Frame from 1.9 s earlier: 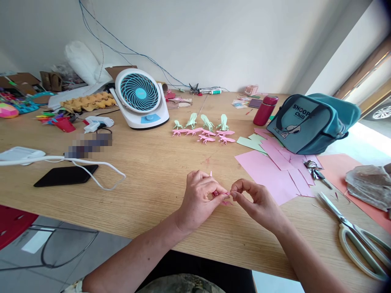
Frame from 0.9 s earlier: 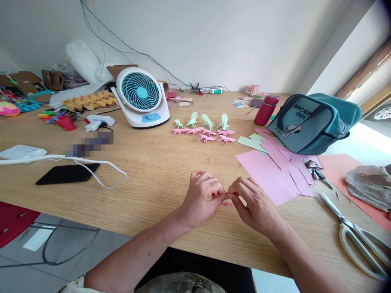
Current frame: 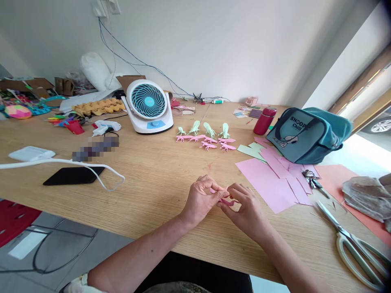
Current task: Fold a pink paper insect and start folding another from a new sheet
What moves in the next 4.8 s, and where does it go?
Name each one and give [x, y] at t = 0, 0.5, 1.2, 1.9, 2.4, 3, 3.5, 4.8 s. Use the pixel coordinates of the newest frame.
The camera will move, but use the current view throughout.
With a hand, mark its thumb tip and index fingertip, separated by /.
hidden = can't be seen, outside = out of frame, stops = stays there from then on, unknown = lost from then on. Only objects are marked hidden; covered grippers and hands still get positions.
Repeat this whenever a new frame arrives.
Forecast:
pink origami insect: [222, 196] [224, 199] [222, 193] [223, 194] [232, 188] [228, 186] [228, 191] [224, 194]
left hand: [231, 191]/[226, 196] [229, 190]/[229, 193] [224, 186]/[227, 190] [225, 190]/[224, 197] [220, 179]/[218, 173] [226, 184]/[224, 187] [229, 184]/[222, 187] [227, 191]/[229, 196]
right hand: [221, 201]/[226, 205] [222, 201]/[222, 206] [222, 199]/[221, 201] [225, 198]/[225, 203] [236, 186]/[234, 191] [227, 191]/[228, 193] [229, 190]/[227, 192] [225, 192]/[227, 194]

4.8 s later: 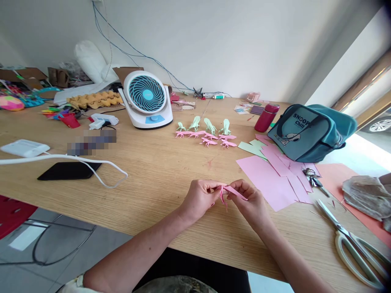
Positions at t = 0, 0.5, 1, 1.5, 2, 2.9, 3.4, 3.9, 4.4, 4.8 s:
left hand: [228, 189]/[230, 193] [227, 188]/[229, 197] [231, 194]/[227, 208] [229, 188]/[230, 197] [219, 200]/[225, 209] [231, 188]/[232, 194] [231, 184]/[227, 192] [229, 184]/[226, 192] [229, 186]/[225, 192] [230, 183]/[226, 189]
right hand: [226, 190]/[228, 192] [227, 190]/[227, 188] [226, 192]/[228, 197] [229, 193]/[229, 187] [226, 196]/[224, 200] [234, 191]/[229, 192] [235, 190]/[229, 189] [231, 188]/[227, 188] stops

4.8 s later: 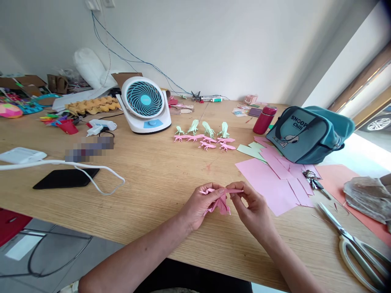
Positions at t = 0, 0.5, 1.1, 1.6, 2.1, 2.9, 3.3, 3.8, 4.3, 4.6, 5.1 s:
pink origami insect: [221, 198] [224, 198] [223, 198] [222, 200] [222, 199] [219, 201] [220, 199] [224, 190] [224, 199] [225, 200] [225, 205]
left hand: [229, 189]/[225, 194] [230, 193]/[227, 196] [229, 192]/[228, 197] [232, 196]/[231, 200] [229, 196]/[229, 195] [233, 200]/[232, 202] [233, 200]/[231, 196] [227, 196]/[230, 184] [230, 199]/[231, 201] [231, 200]/[230, 201] [231, 203]/[231, 204]
right hand: [232, 192]/[226, 192] [232, 193]/[230, 197] [234, 196]/[233, 197] [233, 199]/[232, 200] [234, 198]/[230, 200] [231, 197]/[232, 206] [234, 196]/[234, 204] [237, 191]/[238, 200] [230, 198]/[232, 205] stops

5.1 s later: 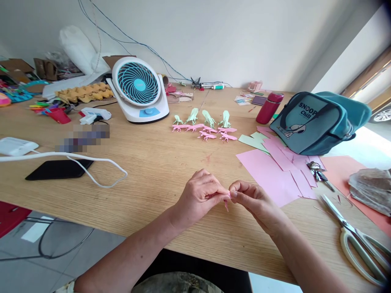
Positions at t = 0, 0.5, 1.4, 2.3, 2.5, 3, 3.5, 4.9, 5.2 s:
right hand: [230, 191]/[231, 200] [231, 197]/[231, 203] [231, 198]/[232, 204] [231, 198]/[232, 205] [230, 196]/[229, 199] [231, 193]/[232, 203] [229, 195]/[232, 203] [237, 195]/[232, 196] [238, 198]/[232, 199]

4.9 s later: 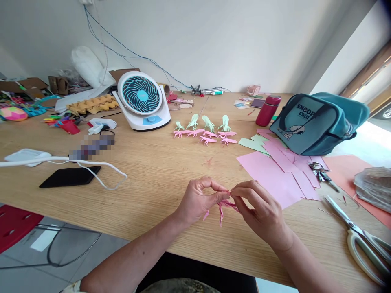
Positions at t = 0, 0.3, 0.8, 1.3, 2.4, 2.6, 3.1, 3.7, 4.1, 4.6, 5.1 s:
pink origami insect: [222, 203] [223, 205] [223, 203] [225, 199] [226, 199] [227, 200] [225, 202] [225, 202] [222, 207] [216, 191] [220, 197]
left hand: [234, 194]/[228, 196] [234, 197]/[231, 196] [234, 196]/[230, 196] [233, 196]/[231, 197] [228, 192]/[225, 199] [231, 196]/[227, 200] [236, 197]/[228, 204] [232, 196]/[227, 201] [235, 199]/[229, 202] [218, 179]/[214, 185] [226, 191]/[225, 193]
right hand: [237, 197]/[231, 198] [237, 200]/[230, 201] [238, 199]/[232, 198] [237, 198]/[233, 199] [233, 199]/[230, 198] [234, 198]/[231, 201] [236, 198]/[235, 202] [234, 198]/[231, 202] [235, 197]/[233, 204] [226, 195]/[220, 187] [225, 194]/[225, 197]

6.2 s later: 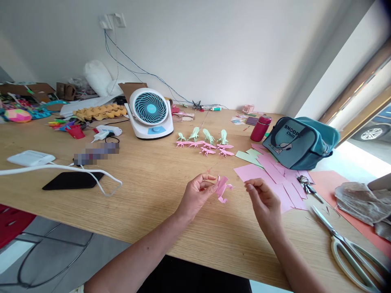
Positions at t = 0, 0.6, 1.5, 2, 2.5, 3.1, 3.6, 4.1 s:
pink origami insect: [222, 186] [228, 191] [227, 199] [227, 202] [227, 198] [228, 196] [228, 195] [222, 193]
left hand: [221, 184]/[215, 181] [223, 186]/[223, 189] [229, 206]/[219, 208] [230, 211]/[222, 206] [230, 207]/[222, 195] [230, 206]/[222, 191] [228, 203]/[218, 196] [223, 200]/[219, 192]
right hand: [247, 185]/[244, 185] [224, 194]/[225, 202] [225, 207]/[231, 210] [223, 212]/[228, 215] [226, 210]/[236, 212] [227, 206]/[236, 210] [226, 205]/[235, 208] [220, 201]/[224, 205]

